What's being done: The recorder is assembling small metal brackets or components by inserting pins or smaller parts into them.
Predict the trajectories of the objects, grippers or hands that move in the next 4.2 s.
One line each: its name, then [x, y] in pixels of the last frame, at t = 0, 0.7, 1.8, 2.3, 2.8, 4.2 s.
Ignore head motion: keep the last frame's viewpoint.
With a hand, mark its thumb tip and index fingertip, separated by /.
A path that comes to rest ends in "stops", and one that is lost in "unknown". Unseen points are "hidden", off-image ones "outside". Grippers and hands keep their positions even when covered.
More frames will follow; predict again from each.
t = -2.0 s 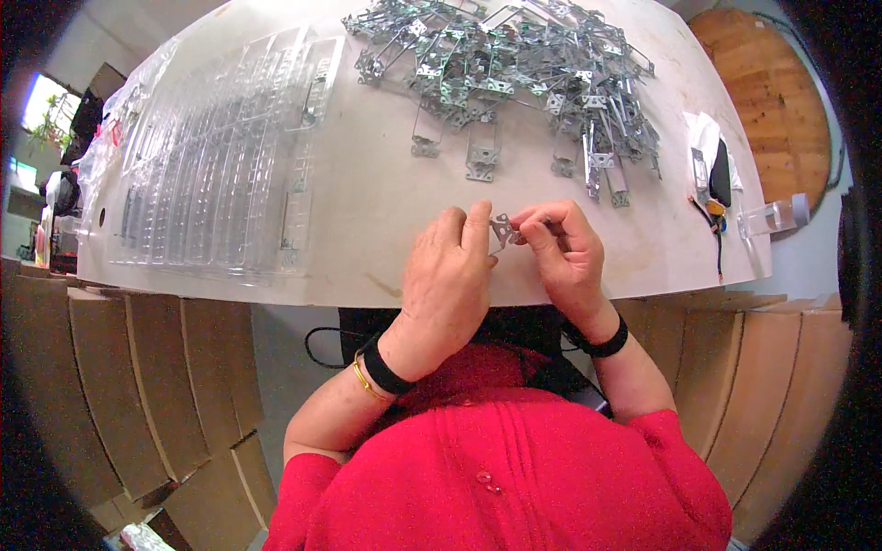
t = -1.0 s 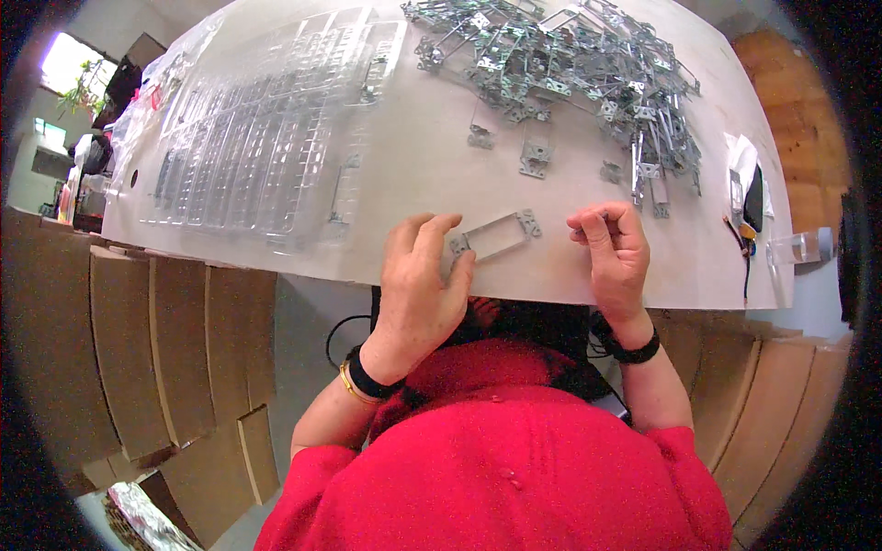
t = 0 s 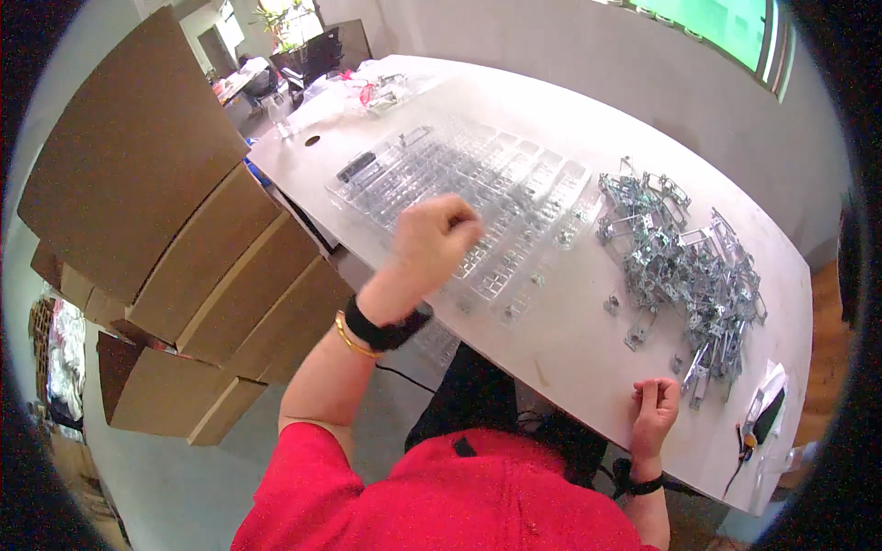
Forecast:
rectangular metal bracket: [620, 292] [620, 292] [620, 292] [620, 292] hidden [601, 323]
thin dark pin tool: hidden hidden hidden [641, 413] [661, 423] [664, 424]
left hand: [474, 227]/[471, 222] [401, 133]/[397, 134] [414, 135]/[409, 139] [603, 325]/[601, 311] [603, 306]/[602, 289] [583, 325]/[591, 325]
right hand: [650, 380]/[647, 385] [644, 384]/[643, 390] [639, 389]/[637, 394] [631, 407]/[632, 400] [651, 419]/[652, 414] [654, 420]/[655, 414]

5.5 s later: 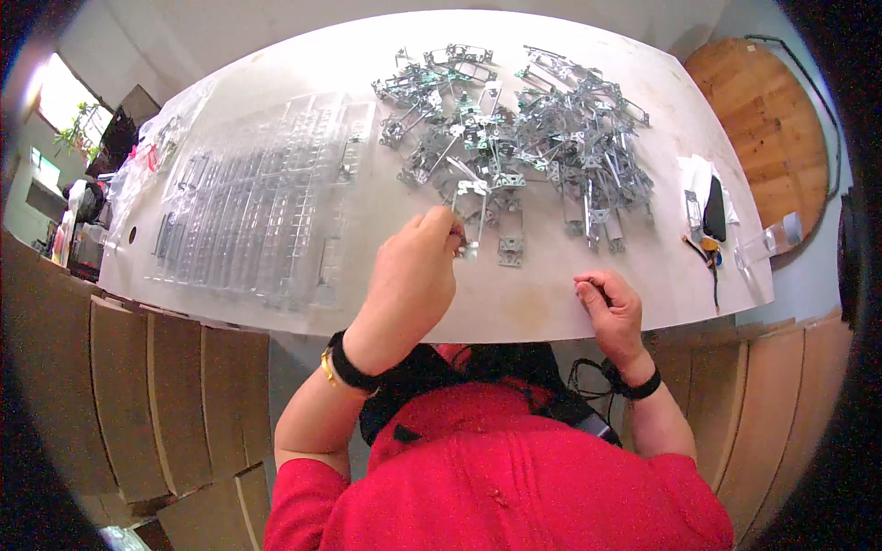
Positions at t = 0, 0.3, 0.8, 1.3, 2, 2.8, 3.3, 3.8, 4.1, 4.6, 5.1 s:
rectangular metal bracket: [470, 218] [478, 283] [435, 270] [444, 263] [486, 293] stops
thin dark pin tool: [597, 288] [592, 288] hidden hidden [555, 280] [544, 276] [542, 275] [542, 276] [542, 277] [548, 274] [548, 282]
left hand: [449, 236]/[452, 228] [459, 292]/[468, 294] [410, 287]/[401, 270] [431, 278]/[423, 252] [471, 313]/[468, 276] stops
right hand: [582, 286]/[579, 281] [579, 286]/[577, 278] [540, 301]/[533, 289] [539, 299]/[532, 283] [546, 286]/[544, 273] [533, 279]/[531, 268] [530, 278]/[527, 266] [530, 279]/[528, 269] [528, 279]/[528, 270] [536, 276]/[535, 271] [537, 285]/[536, 279]

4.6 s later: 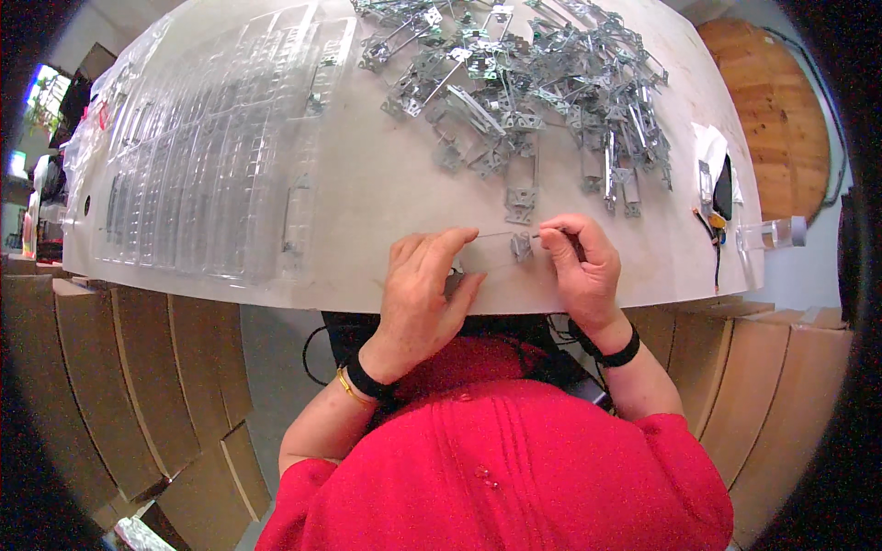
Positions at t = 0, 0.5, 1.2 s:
thin dark pin tool: [558, 234] [558, 243] [558, 252]

